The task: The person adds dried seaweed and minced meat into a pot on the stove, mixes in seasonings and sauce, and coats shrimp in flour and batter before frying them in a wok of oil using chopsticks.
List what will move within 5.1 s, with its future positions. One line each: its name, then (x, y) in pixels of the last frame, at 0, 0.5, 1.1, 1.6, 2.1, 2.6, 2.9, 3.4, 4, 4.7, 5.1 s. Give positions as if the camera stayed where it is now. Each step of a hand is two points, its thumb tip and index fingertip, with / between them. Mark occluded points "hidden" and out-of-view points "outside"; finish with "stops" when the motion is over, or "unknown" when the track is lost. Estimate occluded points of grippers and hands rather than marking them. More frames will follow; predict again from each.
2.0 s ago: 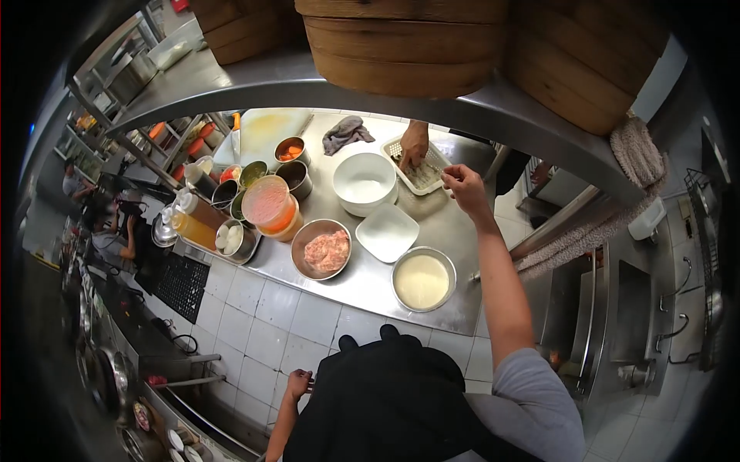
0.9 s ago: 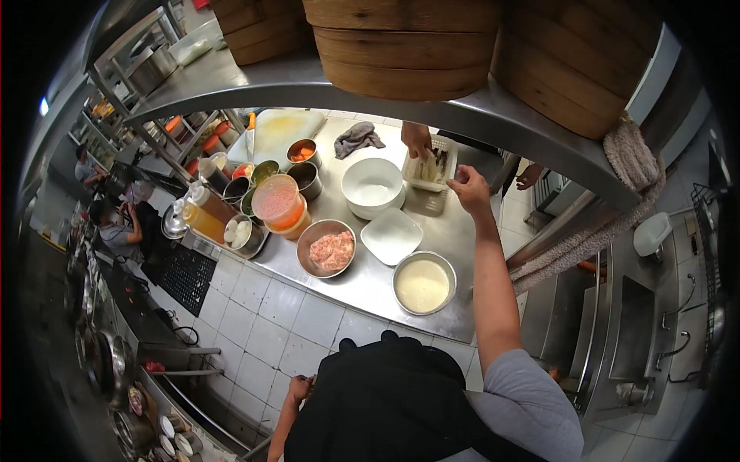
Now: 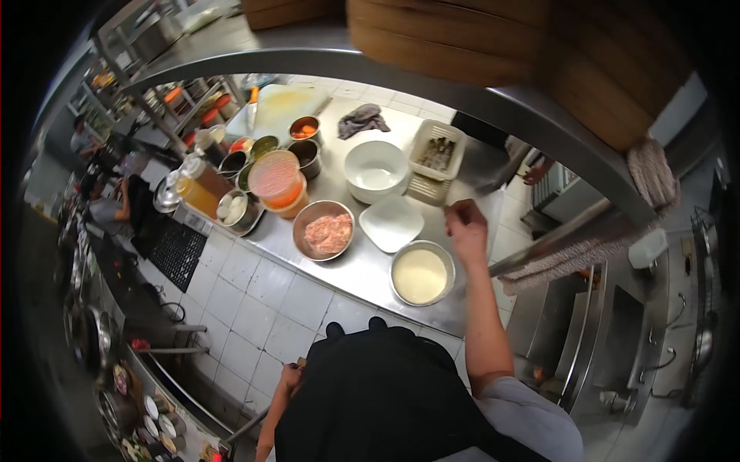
bunch of raw shrimp: hidden hidden (476, 219) (386, 286) (362, 281) (257, 331) (199, 397) (166, 441) (193, 458) (181, 455) (174, 454)
left hand: (303, 365)/(300, 369) (307, 342)/(303, 345) (309, 340)/(309, 345) (370, 275)/(384, 283) (350, 259)/(359, 271) (241, 330)/(271, 305) (192, 408)/(199, 382) (176, 450)/(177, 436) (188, 457)/(189, 451) outside/(174, 448) (172, 452)/(172, 447)
right hand: (450, 206)/(453, 210) (460, 228)/(467, 226) (481, 196)/(480, 191) (388, 283)/(374, 288) (356, 277)/(348, 281) (251, 332)/(253, 338) (194, 398)/(196, 398) (161, 445)/(159, 441) (155, 408)/(155, 407) (159, 454)/(159, 456) (152, 458)/(151, 460)

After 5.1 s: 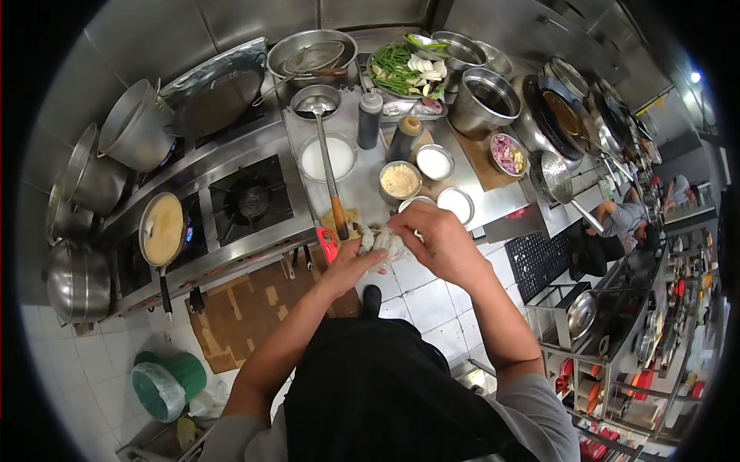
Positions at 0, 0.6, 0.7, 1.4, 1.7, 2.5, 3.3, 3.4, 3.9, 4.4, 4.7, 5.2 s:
bunch of raw shrimp: (380, 243) (363, 255) (361, 258) (386, 242) (367, 259) (355, 240) (389, 420) (373, 446) outside outside outside outside
metal bowl of batter: outside outside outside outside outside outside outside outside outside outside outside (503, 396)
left hand: (385, 250)/(391, 246) (367, 250)/(378, 253) (357, 245)/(374, 254) (389, 236)/(396, 244) (375, 248)/(381, 255) (348, 211)/(373, 237) (372, 420)/(370, 419) (367, 444)/(363, 441) outside outside outside (499, 373)/(496, 375)
right hand: (402, 233)/(401, 227) (428, 221)/(430, 221) (426, 224)/(429, 223) (406, 185)/(406, 183) (398, 183)/(403, 184) (371, 223)/(369, 217) (401, 419)/(396, 414) (386, 451)/(384, 446) outside outside outside outside

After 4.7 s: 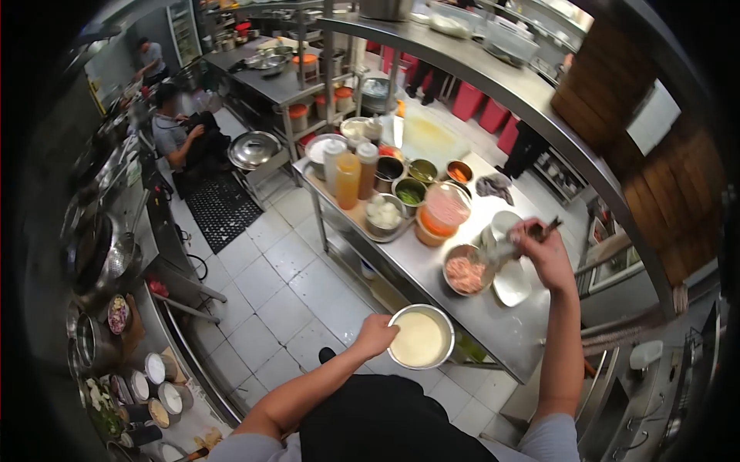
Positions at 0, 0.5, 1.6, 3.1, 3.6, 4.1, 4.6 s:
bunch of raw shrimp: (504, 247) (399, 98) (363, 139) (361, 141) (361, 133) (359, 127) (362, 145)
metal bowl of batter: (420, 337) (273, 267) (272, 247) (280, 247) stops
left hand: (395, 328)/(396, 328) (253, 286)/(256, 289) (251, 269)/(254, 270) (261, 266)/(262, 268) stops
right hand: (516, 235)/(516, 232) (401, 82)/(402, 83) (374, 146)/(371, 143) (364, 141)/(357, 138) (364, 132)/(361, 129) (362, 124)/(359, 120) (366, 139)/(361, 137)

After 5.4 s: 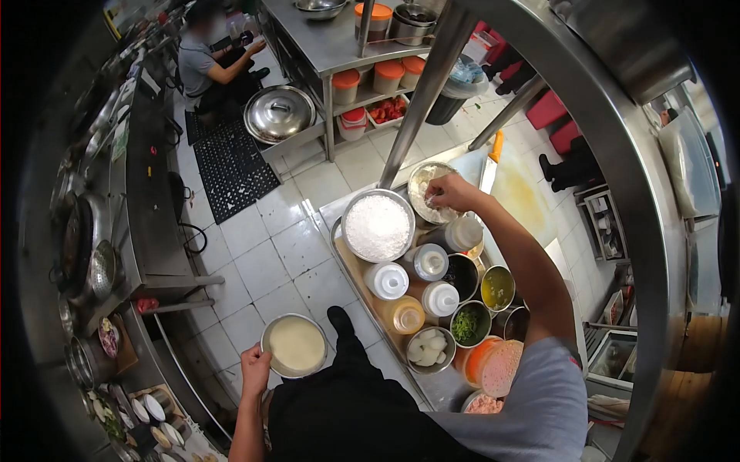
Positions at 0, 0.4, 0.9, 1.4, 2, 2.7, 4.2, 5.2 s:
bunch of raw shrimp: (432, 196) (437, 187) (440, 188) (443, 186) (448, 179) (453, 183) (194, 437) outside
metal bowl of batter: (294, 345) (292, 341) (288, 334) (278, 320) (279, 332) (281, 330) (192, 450) outside
left hand: (268, 353)/(269, 360) (267, 351)/(268, 357) (262, 346)/(262, 353) (251, 336)/(253, 342) (253, 347)/(256, 353) (254, 344)/(259, 349) (193, 459)/(199, 461) outside
right hand: (434, 201)/(429, 195) (444, 186)/(443, 185) (441, 187)/(440, 185) (445, 184)/(447, 180) (458, 167)/(459, 169) (455, 170)/(459, 173) (193, 436)/(190, 431) outside

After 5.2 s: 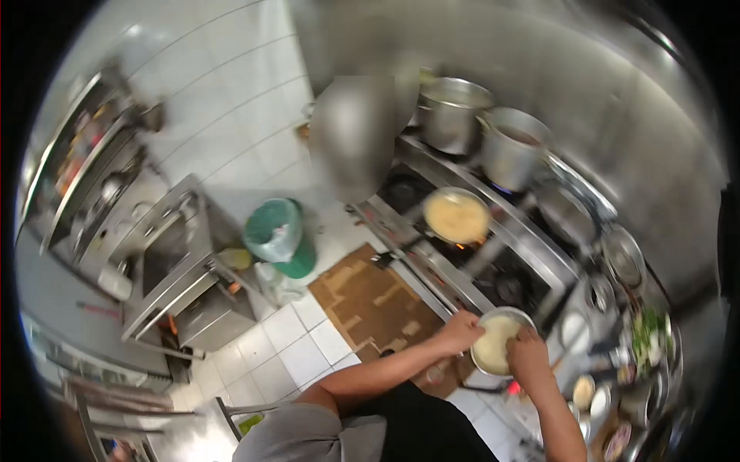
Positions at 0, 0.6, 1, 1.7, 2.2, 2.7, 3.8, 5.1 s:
bunch of raw shrimp: (506, 344) (394, 250) (431, 234) (471, 193) (337, 217) (246, 233) (202, 221) hidden
metal bowl of batter: (502, 341) (392, 255) (427, 235) (469, 217) (322, 215) (234, 234) (194, 230) (427, 239)
wooden chopsticks: hidden hidden hidden hidden hidden hidden (196, 69) (476, 226)
left hand: (482, 330)/(473, 333) (370, 253)/(370, 260) (403, 230)/(397, 237) (442, 214)/(443, 220) (301, 221)/(301, 227) (219, 247)/(222, 251) (183, 243)/(187, 245) (403, 225)/(400, 231)
right hand: (511, 352)/(511, 348) (407, 250)/(407, 240) (441, 238)/(441, 235) (482, 192)/(479, 185) (328, 184)/(323, 179) (212, 153)/(212, 154) (186, 52)/(188, 50) (441, 221)/(445, 213)

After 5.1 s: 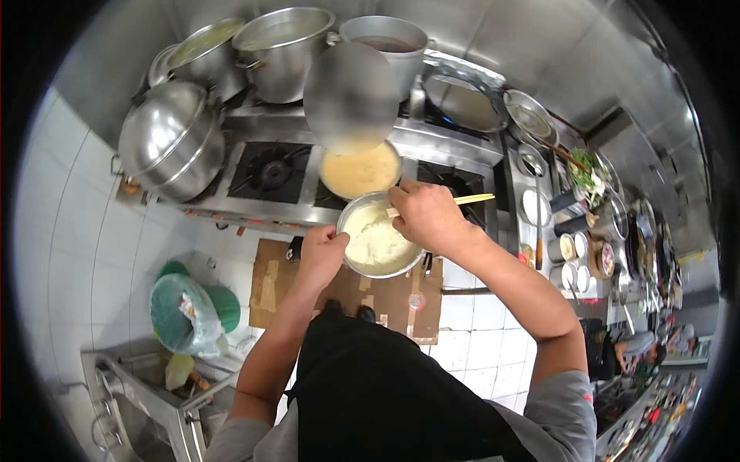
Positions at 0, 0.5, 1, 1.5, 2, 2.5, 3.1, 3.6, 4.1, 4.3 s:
metal bowl of batter: (380, 234) (457, 203) (491, 180) (479, 172) (479, 155) (473, 152) (461, 178) (468, 162) (472, 156) (471, 153)
wooden chopsticks: (453, 202) (506, 200) (527, 177) (532, 143) (531, 91) (488, 76) (484, 111) (510, 124) (513, 155) (517, 138)
single battered shrimp: hidden hidden hidden (500, 146) (515, 108) (479, 93) (466, 108) (485, 98) stops
left hand: (342, 237)/(343, 246) (427, 194)/(426, 201) (472, 177)/(472, 182) (456, 170)/(452, 178) (457, 152)/(454, 159) (454, 153)/(453, 148) (444, 178)/(443, 177) (447, 163)/(447, 165) (453, 155)/(452, 160) (450, 153)/(448, 160)
right hand: (403, 215)/(403, 204) (471, 202)/(472, 192) (502, 182)/(499, 174) (513, 145)/(511, 137) (529, 102)/(529, 95) (488, 86)/(489, 82) (485, 114)/(486, 112) (510, 128)/(504, 124) (481, 159)/(476, 155) (490, 148)/(484, 139)

